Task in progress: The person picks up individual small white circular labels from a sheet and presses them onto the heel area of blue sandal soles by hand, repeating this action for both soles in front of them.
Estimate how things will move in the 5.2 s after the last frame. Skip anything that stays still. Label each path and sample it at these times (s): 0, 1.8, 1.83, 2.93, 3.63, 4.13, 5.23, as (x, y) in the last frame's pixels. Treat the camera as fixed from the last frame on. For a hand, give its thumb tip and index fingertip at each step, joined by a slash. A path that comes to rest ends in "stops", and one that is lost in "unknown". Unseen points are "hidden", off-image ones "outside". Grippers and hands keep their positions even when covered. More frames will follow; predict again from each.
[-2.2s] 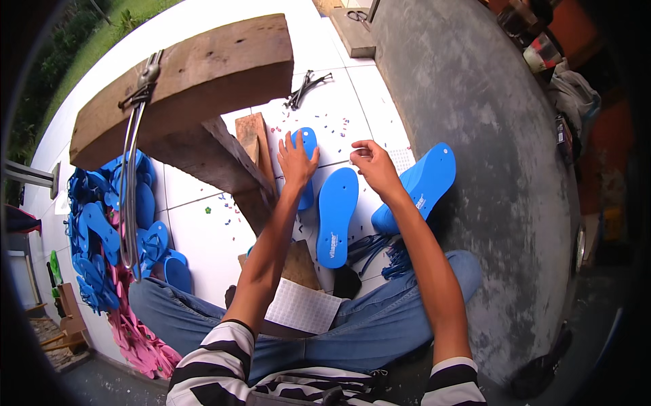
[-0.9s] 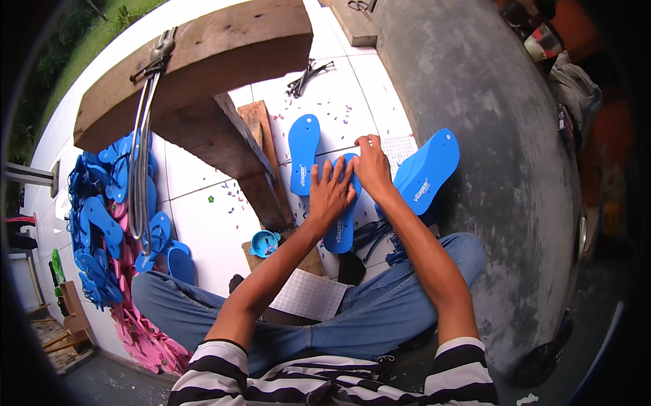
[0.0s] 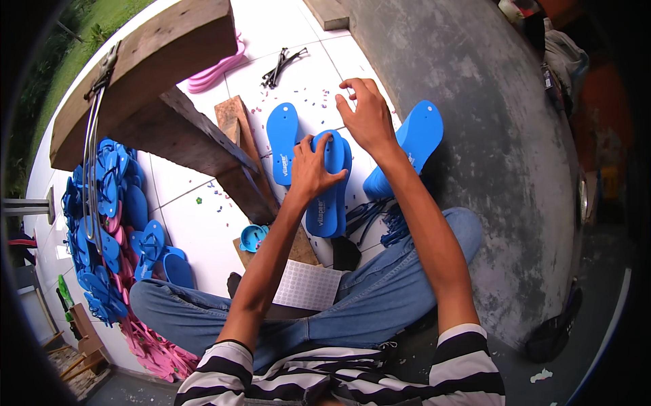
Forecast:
white label sheet: (306, 286) (306, 286) (306, 286) (296, 192) (283, 175) (277, 177) (271, 176)
blue sandal sole: (324, 184) (241, 136) stops
blue sandal sole: (343, 188) (321, 188) (320, 191) (286, 209) stops
left hand: (344, 172)/(328, 134) (305, 164)/(303, 156) (306, 169)/(304, 163) (271, 192)/(251, 159) (274, 167)/(278, 160) (290, 180)/(287, 167) (290, 176)/(285, 164)
right hand: (341, 97)/(345, 87) (330, 137)/(335, 136) (325, 143)/(331, 142) (327, 172)/(326, 167) (316, 186)/(318, 171) (310, 183)/(310, 173) (307, 183)/(310, 161)

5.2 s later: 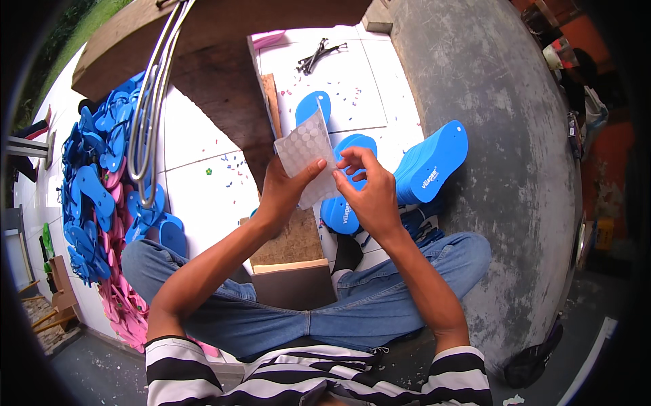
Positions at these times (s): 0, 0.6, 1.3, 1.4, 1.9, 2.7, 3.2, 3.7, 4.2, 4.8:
white label sheet: (307, 159) (306, 151) (305, 156) (306, 172) (300, 279) (306, 278) stops
blue sandal sole: (346, 198) (346, 198) (346, 198) (346, 198) (346, 198) (346, 198) (346, 198) (346, 198) (346, 198) (345, 150)
left hand: (323, 164)/(316, 152) (314, 155)/(307, 151) (308, 164)/(299, 153) (305, 179)/(295, 165) (295, 279)/(309, 247) (353, 197)/(352, 167) (366, 181)/(352, 145) (366, 174)/(355, 142) (367, 176)/(360, 145) (355, 137)/(335, 102)
right hand: (338, 174)/(345, 153) (336, 177)/(344, 149) (329, 185)/(330, 151) (338, 177)/(341, 147) (370, 132)/(366, 135) (369, 140)/(367, 144) (368, 140)/(366, 145) (361, 141)/(360, 146) (366, 134)/(377, 130) (407, 114)/(408, 110)

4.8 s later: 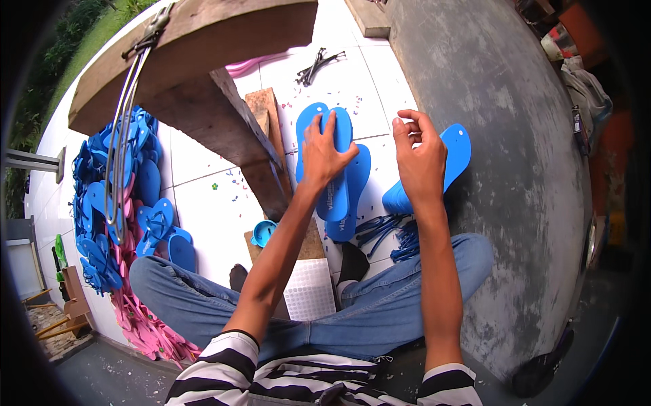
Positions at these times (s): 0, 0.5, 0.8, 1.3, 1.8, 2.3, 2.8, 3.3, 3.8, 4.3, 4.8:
blue sandal sole: (334, 164) (315, 145) (312, 145) (309, 143) (309, 143) (309, 143) (309, 143) hidden hidden hidden hidden
blue sandal sole: (351, 193) (351, 193) (351, 193) (351, 193) (351, 193) (351, 193) (349, 190) (312, 140) (312, 144) stops
left hand: (353, 147)/(331, 113) (328, 134)/(316, 106) (325, 134)/(313, 106) (348, 166)/(345, 146) (355, 174)/(354, 151) (358, 174)/(359, 151) (368, 180)/(363, 144) (326, 130)/(317, 100) (326, 134)/(316, 103) (353, 173)/(351, 150) (357, 176)/(355, 151)
right hand: (398, 122)/(401, 117) (411, 124)/(413, 118) (389, 127)/(391, 121) (362, 148)/(365, 141) (361, 150)/(367, 143) (362, 142)/(371, 135) (383, 115)/(390, 108) (389, 113)/(395, 105) (375, 119)/(379, 111) (364, 145)/(371, 135) (363, 150)/(368, 138)

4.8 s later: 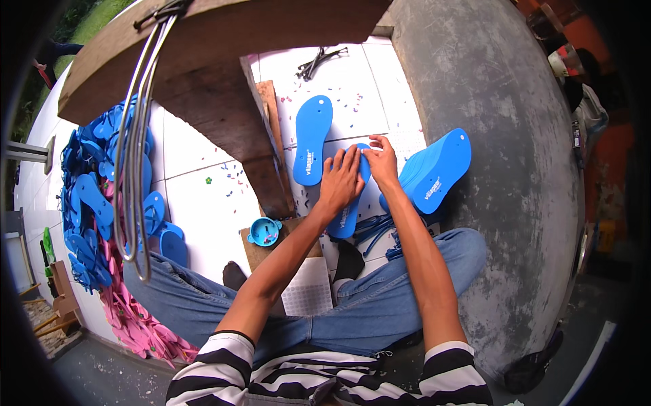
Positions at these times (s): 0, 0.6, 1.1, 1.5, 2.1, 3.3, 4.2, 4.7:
white label sheet: (306, 288) (306, 288) (306, 288) (306, 288) (306, 288) (306, 288) (312, 284) (328, 204)
blue sandal sole: (349, 192) (349, 192) (351, 194) (352, 195) (352, 191) (316, 138) stops
left hand: (357, 175)/(357, 150) (360, 176)/(358, 154) (364, 187)/(362, 147) (363, 185)/(362, 147) (364, 181)/(361, 144) (327, 128)/(312, 95) (313, 271)/(312, 247) (307, 177)/(298, 159)
right hand: (364, 149)/(370, 138) (366, 137)/(373, 124) (404, 111)/(409, 100) (409, 110)/(414, 99) (413, 109)/(416, 97) (406, 109)/(410, 98) (393, 127)/(398, 112) (347, 179)/(351, 162)

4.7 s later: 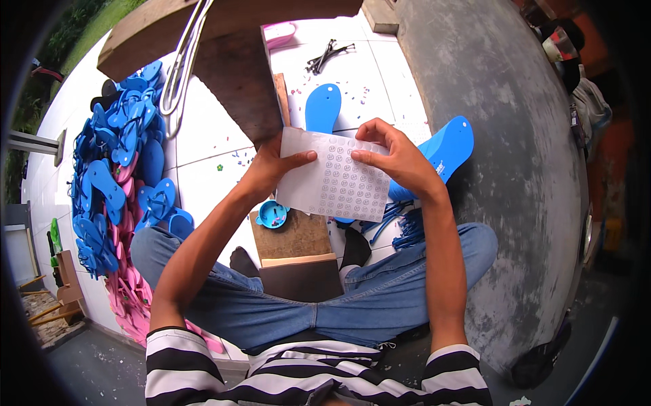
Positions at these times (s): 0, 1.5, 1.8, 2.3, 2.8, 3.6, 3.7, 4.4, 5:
white label sheet: (334, 176) (343, 107) (333, 106) (323, 126) (338, 138) (332, 159) (333, 158) (320, 157) (325, 153)
left hand: (314, 155)/(307, 140) (325, 129)/(318, 116) (324, 129)/(321, 118) (325, 132)/(319, 124) (333, 139)/(336, 132) (332, 143)/(331, 147) (331, 143)/(330, 147) (328, 141)/(322, 146) (321, 136)/(315, 144)
right hand: (352, 154)/(357, 141) (355, 151)/(363, 142) (353, 152)/(361, 138) (349, 157)/(356, 154) (354, 150)/(364, 120) (343, 148)/(352, 129) (343, 149)/(350, 131) (339, 150)/(351, 117) (336, 155)/(336, 123)

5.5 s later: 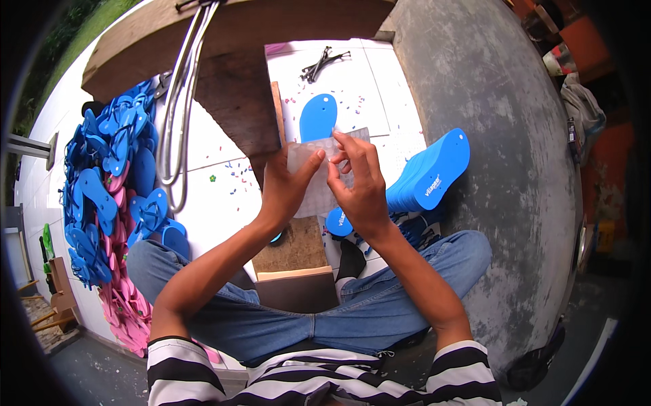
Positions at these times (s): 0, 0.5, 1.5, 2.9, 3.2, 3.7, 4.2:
white label sheet: (321, 173) (317, 164) (304, 287) stops
blue sandal sole: (340, 220) (340, 220) (340, 220) (340, 220) (340, 220) (363, 198) (369, 197)
left hand: (323, 153)/(314, 161) (318, 147)/(308, 152) (322, 281)/(325, 255) (369, 184)/(359, 152) stops
right hand: (333, 169)/(336, 133) (334, 165)/(360, 119) (369, 127)/(364, 127) (368, 152)/(366, 159) (371, 153)/(375, 156) (402, 110)/(403, 106) (422, 106)/(420, 101)

